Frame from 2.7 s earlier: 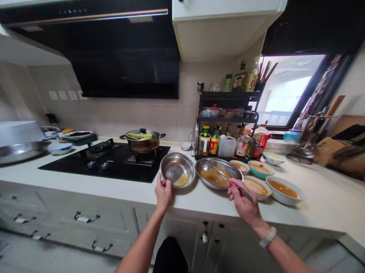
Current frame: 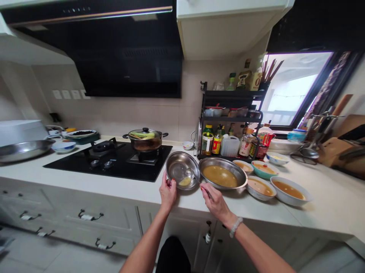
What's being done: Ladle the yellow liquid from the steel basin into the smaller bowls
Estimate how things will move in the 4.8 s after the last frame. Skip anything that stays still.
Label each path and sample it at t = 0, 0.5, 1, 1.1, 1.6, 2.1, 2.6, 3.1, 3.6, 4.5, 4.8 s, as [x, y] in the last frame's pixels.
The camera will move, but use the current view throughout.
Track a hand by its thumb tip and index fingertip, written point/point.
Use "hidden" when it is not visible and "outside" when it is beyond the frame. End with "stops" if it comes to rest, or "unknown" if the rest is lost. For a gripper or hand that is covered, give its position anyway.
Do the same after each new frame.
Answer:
steel ladle: [204, 190] [202, 181] [236, 172] [242, 174] [219, 179] [194, 181] [204, 174] [236, 171] [232, 186] [256, 189] [262, 182]
right hand: [203, 191]/[198, 189] [213, 176]/[214, 178] [251, 170]/[250, 172] [250, 174]/[248, 174] [221, 184]/[217, 180] [198, 181]/[196, 184] [214, 169]/[215, 171] [247, 167]/[247, 169] [246, 207]/[233, 202] [271, 195]/[264, 190] [275, 180]/[273, 181]

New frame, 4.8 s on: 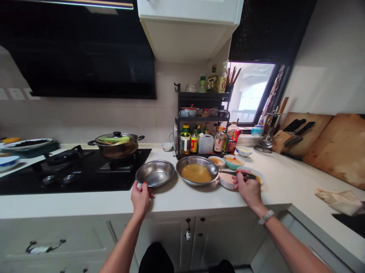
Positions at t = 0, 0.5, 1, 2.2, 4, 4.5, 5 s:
steel ladle: [228, 173] [241, 168] [249, 174] [241, 171] [253, 179] [232, 171] [243, 175]
right hand: [237, 170]/[236, 171] [253, 165]/[254, 165] [261, 170]/[263, 172] [256, 168]/[259, 170] [267, 176]/[269, 177] [243, 170]/[243, 170] [253, 181]/[250, 178]

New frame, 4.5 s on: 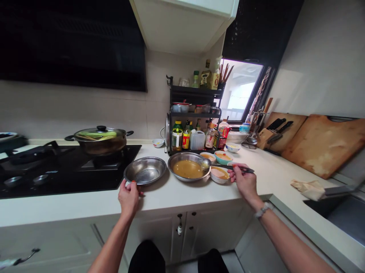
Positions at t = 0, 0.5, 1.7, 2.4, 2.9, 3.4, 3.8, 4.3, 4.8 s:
steel ladle: [224, 166] [234, 170] [236, 169] [237, 171] [242, 178] [244, 174] [228, 167] [236, 170] [242, 179]
right hand: [234, 165]/[234, 165] [242, 175]/[239, 172] [250, 166]/[252, 167] [247, 174]/[245, 172] [254, 176]/[254, 177] [257, 171]/[259, 172] [239, 167]/[238, 166] [244, 176]/[242, 173] [254, 177]/[253, 179]

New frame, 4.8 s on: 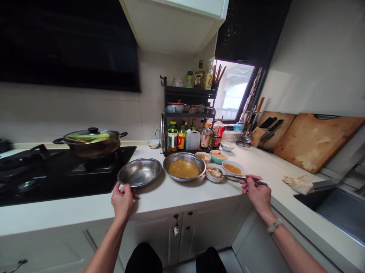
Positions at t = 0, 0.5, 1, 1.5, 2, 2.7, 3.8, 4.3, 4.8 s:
steel ladle: [235, 177] [237, 176] [225, 167] [221, 165] [232, 178] [237, 175] [229, 173] [234, 176] [236, 176]
right hand: [246, 175]/[246, 176] [249, 173]/[250, 174] [235, 164]/[235, 165] [229, 172]/[226, 168] [241, 178]/[240, 177] [249, 171]/[250, 173] [237, 176]/[235, 173] [246, 174]/[245, 175] [249, 172]/[249, 173]

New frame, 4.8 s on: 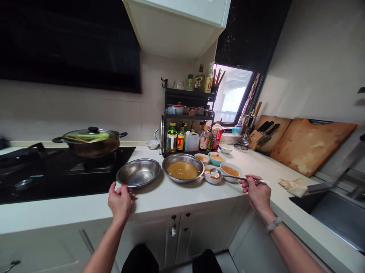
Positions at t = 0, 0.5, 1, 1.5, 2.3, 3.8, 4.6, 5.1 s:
steel ladle: [234, 177] [222, 166] [206, 163] [228, 177] [234, 175] [228, 174] [233, 177] [229, 170]
left hand: [125, 185]/[116, 181] [161, 182]/[162, 183] [171, 172]/[170, 180] [172, 173]/[171, 180] [170, 174]/[169, 180] stops
right hand: [246, 174]/[247, 175] [234, 162]/[235, 164] [213, 171]/[209, 168] [235, 178]/[233, 176] [245, 171]/[247, 172] [236, 174]/[235, 173] [244, 173]/[246, 174] [242, 166]/[243, 167]

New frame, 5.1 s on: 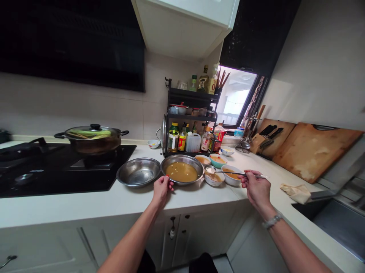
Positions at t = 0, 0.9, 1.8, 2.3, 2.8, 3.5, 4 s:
steel ladle: [231, 173] [227, 170] [235, 181] [231, 173] [215, 168] [233, 181] [233, 181]
right hand: [245, 169]/[246, 170] [235, 174]/[233, 171] [247, 178]/[248, 180] [243, 170]/[245, 172] [223, 171]/[221, 169] [240, 180]/[241, 180] [246, 177]/[247, 179]

